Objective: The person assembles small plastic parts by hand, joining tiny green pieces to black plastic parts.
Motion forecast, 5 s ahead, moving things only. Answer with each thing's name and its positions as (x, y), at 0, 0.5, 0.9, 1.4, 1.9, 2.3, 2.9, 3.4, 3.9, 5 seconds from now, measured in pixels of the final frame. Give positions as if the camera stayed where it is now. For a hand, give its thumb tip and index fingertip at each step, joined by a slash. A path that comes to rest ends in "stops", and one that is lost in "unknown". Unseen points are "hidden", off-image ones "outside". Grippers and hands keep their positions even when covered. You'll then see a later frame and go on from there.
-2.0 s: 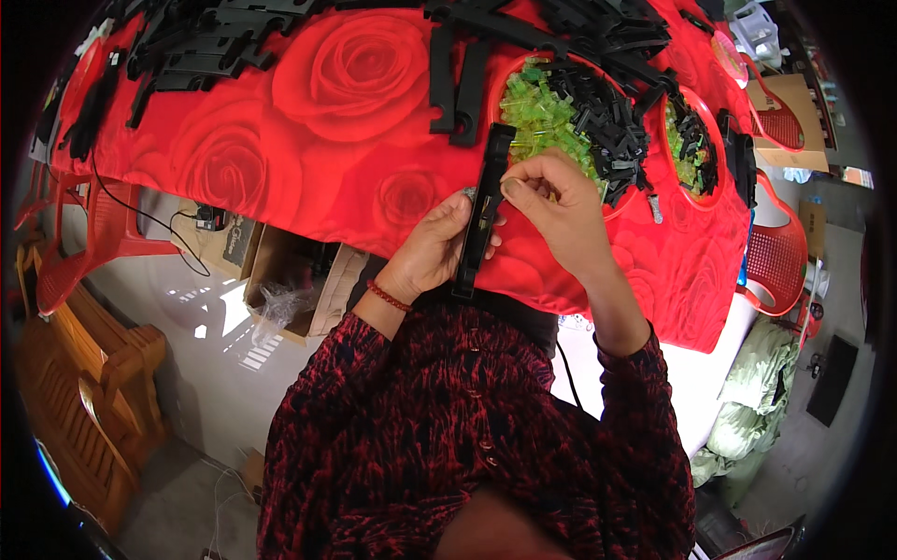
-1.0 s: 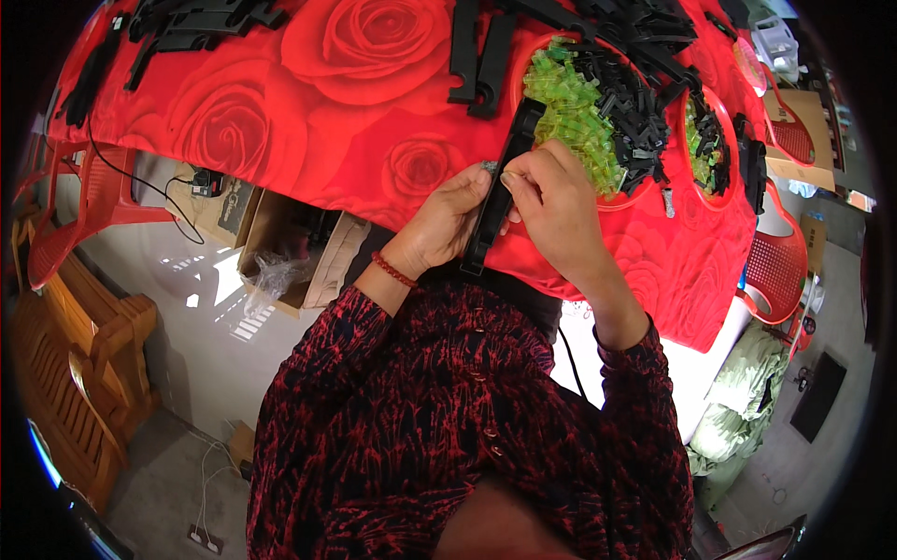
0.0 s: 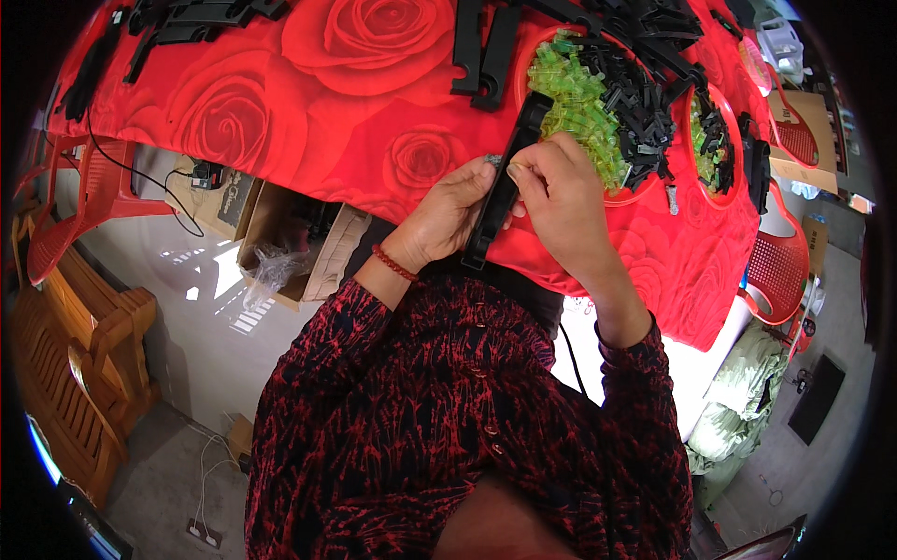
left hand: (484, 163)/(511, 175) (487, 163)/(512, 171) (486, 163)/(513, 175) (492, 172)/(515, 172) (503, 211)/(526, 178) (491, 179)/(524, 186) (463, 145)/(523, 184) (467, 150)/(515, 190) (474, 155)/(523, 190) (476, 160)/(518, 197)
right hand: (515, 173)/(523, 171) (519, 171)/(523, 167) (527, 182)/(531, 172) (525, 191)/(528, 166) (534, 200)/(538, 171) (530, 180)/(538, 173) (532, 179)/(542, 177) (515, 181)/(521, 173) (523, 172)/(517, 168) (522, 190)/(508, 176)

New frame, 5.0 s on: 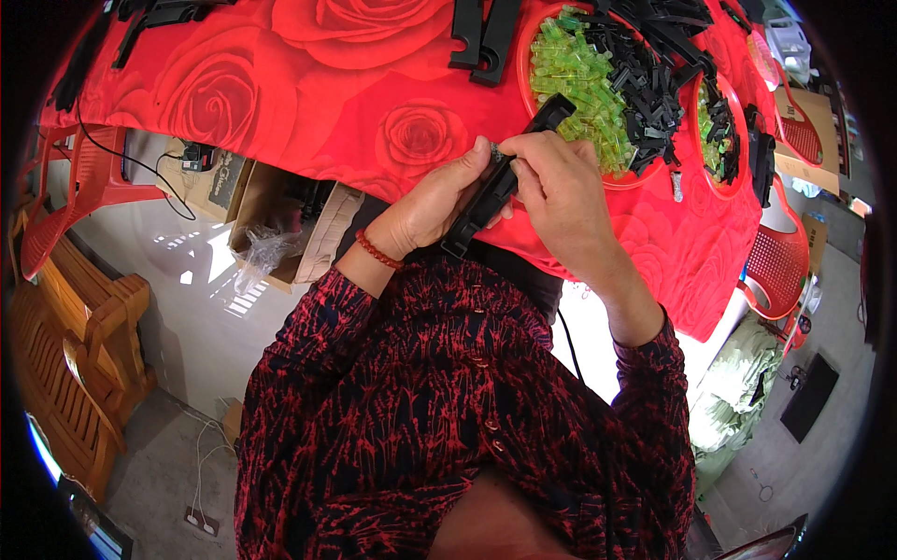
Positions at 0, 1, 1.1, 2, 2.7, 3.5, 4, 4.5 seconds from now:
left hand: (474, 136)/(518, 176) (511, 193)/(520, 176) (522, 185)/(526, 178) (492, 174)/(524, 174) (498, 161)/(520, 164) (506, 171)/(524, 161) (518, 187)/(523, 174) (511, 179)/(522, 171)
right hand: (523, 169)/(509, 153) (528, 179)/(524, 164) (527, 182)/(525, 171) (528, 170)/(518, 155) (526, 173)/(527, 157) (524, 174)/(523, 163) (534, 187)/(531, 167) (555, 175)/(541, 150)

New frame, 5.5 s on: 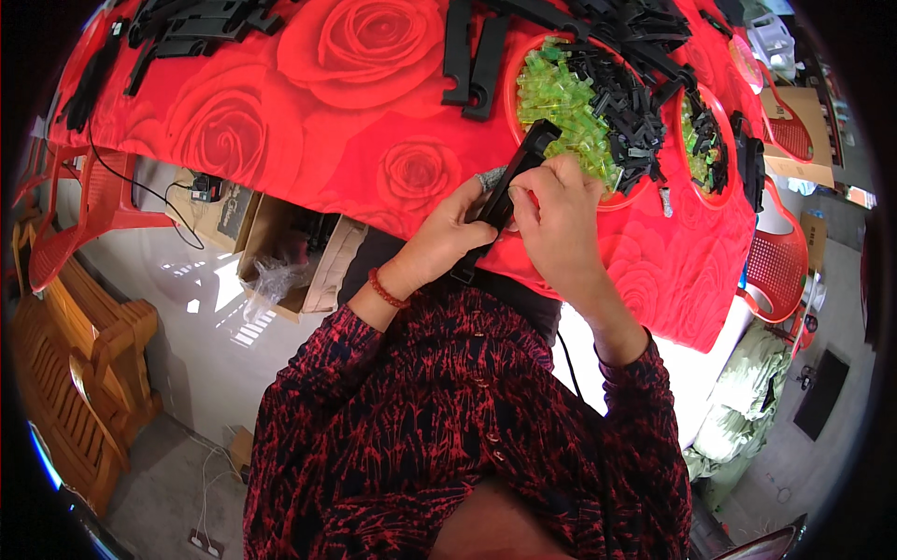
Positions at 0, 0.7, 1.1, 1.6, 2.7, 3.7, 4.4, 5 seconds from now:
left hand: (496, 230)/(509, 183) (484, 241)/(509, 182) (490, 235)/(509, 174) (502, 205)/(504, 200) (499, 209)/(506, 195) (501, 207)/(495, 211) (500, 214)/(497, 223) (499, 222)/(498, 223)
right hand: (518, 193)/(522, 186) (523, 193)/(525, 187) (519, 183)/(522, 180) (521, 195)/(525, 185) (543, 193)/(514, 176) (548, 147)/(540, 115) (537, 157)/(531, 125) (552, 156)/(547, 127)

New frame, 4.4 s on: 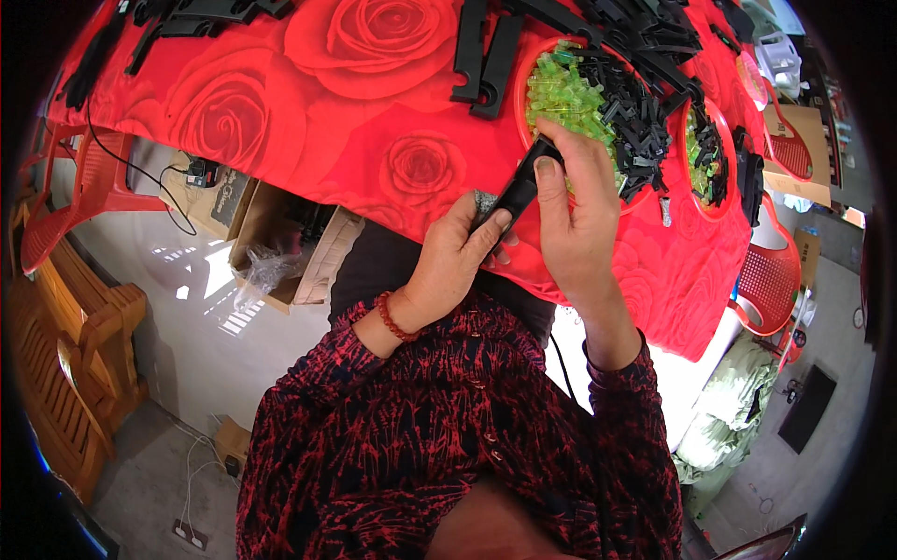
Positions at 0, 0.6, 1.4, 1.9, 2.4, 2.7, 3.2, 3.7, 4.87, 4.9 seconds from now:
long black plastic part: (506, 211) (512, 213) (469, 213) (480, 158) (470, 163) (470, 175) (508, 211) (510, 218) (489, 211) (489, 211)
left hand: (504, 214)/(500, 223) (503, 222)/(501, 223) (450, 221)/(437, 205) (412, 139)/(362, 100) (470, 172)/(473, 180) (463, 176)/(458, 188) (494, 218)/(479, 228) (504, 218)/(500, 228) (485, 218)/(467, 225) (487, 218)/(464, 224)
right hand: (548, 159)/(544, 127) (562, 159)/(559, 131) (516, 233)/(513, 221) (529, 216)/(521, 216) (489, 231)/(486, 213) (487, 240)/(490, 221) (581, 132)/(546, 117) (581, 153)/(552, 132) (505, 198)/(535, 133) (503, 198)/(535, 133)

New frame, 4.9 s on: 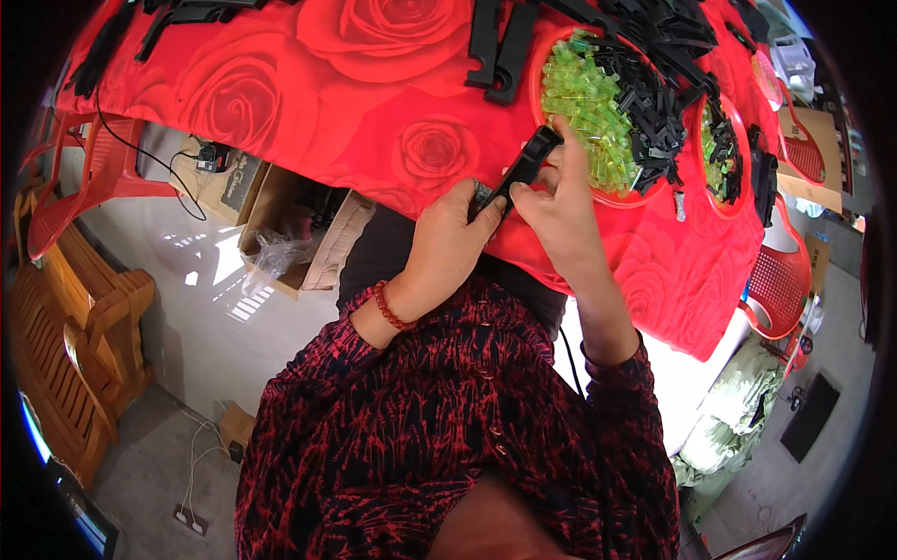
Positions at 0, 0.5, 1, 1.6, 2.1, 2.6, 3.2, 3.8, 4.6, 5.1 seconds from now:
long black plastic part: (502, 197) (493, 197) (490, 199) (514, 223) (523, 228) (514, 224) (509, 225) (496, 227) (497, 216) (496, 217)
left hand: (499, 204)/(476, 210) (493, 208)/(470, 204) (491, 209)/(469, 211) (504, 239)/(503, 238) (488, 252)/(520, 227) (508, 242)/(500, 244) (502, 238)/(477, 230) (492, 230)/(502, 220) (495, 226)/(492, 219) (498, 219)/(495, 221)
right hand: (516, 185)/(550, 120) (504, 191)/(541, 131) (504, 190)/(538, 125) (567, 129)/(531, 119) (593, 123)/(554, 112) (577, 133)/(539, 119) (564, 149)/(529, 130) (545, 155)/(513, 135) (523, 218)/(519, 207) (521, 219)/(516, 206)

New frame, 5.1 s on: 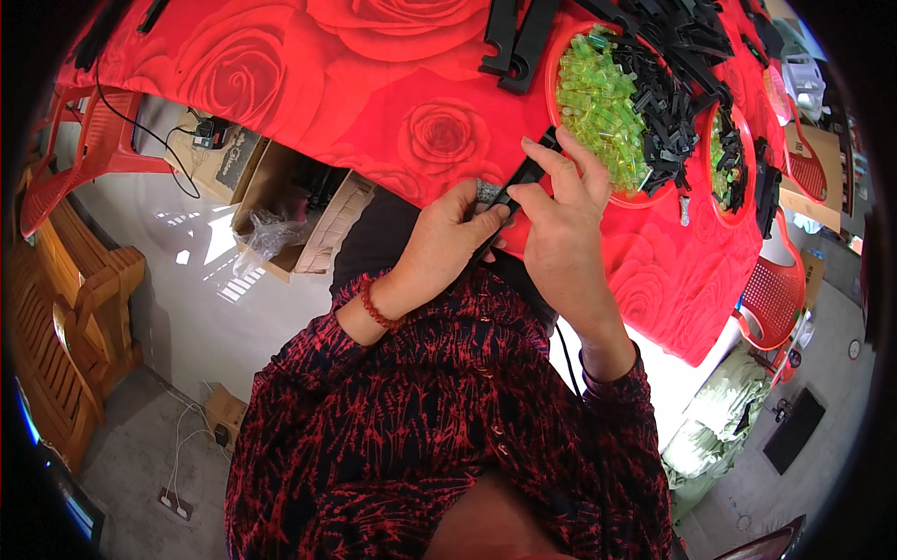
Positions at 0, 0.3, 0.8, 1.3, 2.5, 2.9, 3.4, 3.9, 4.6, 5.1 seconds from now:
long black plastic part: (503, 207) (502, 210) (500, 210) (510, 223) (525, 259) (510, 287) (490, 310) (491, 292) (484, 238) (474, 193)
left hand: (505, 210)/(501, 212) (505, 209)/(493, 214) (506, 210)/(496, 223) (505, 227)/(489, 235) (522, 260)/(525, 270) (501, 287)/(506, 281) (488, 302)/(491, 300) (486, 285)/(492, 285) (485, 241)/(483, 243) (472, 199)/(453, 195)
right hand: (529, 211)/(525, 198) (530, 214)/(523, 196) (522, 220)/(522, 202) (563, 150)/(553, 117) (584, 206)/(588, 149) (569, 221)/(554, 176) (545, 254)/(528, 211) (544, 223)/(522, 190) (536, 163)/(513, 142) (633, 148)/(640, 134)

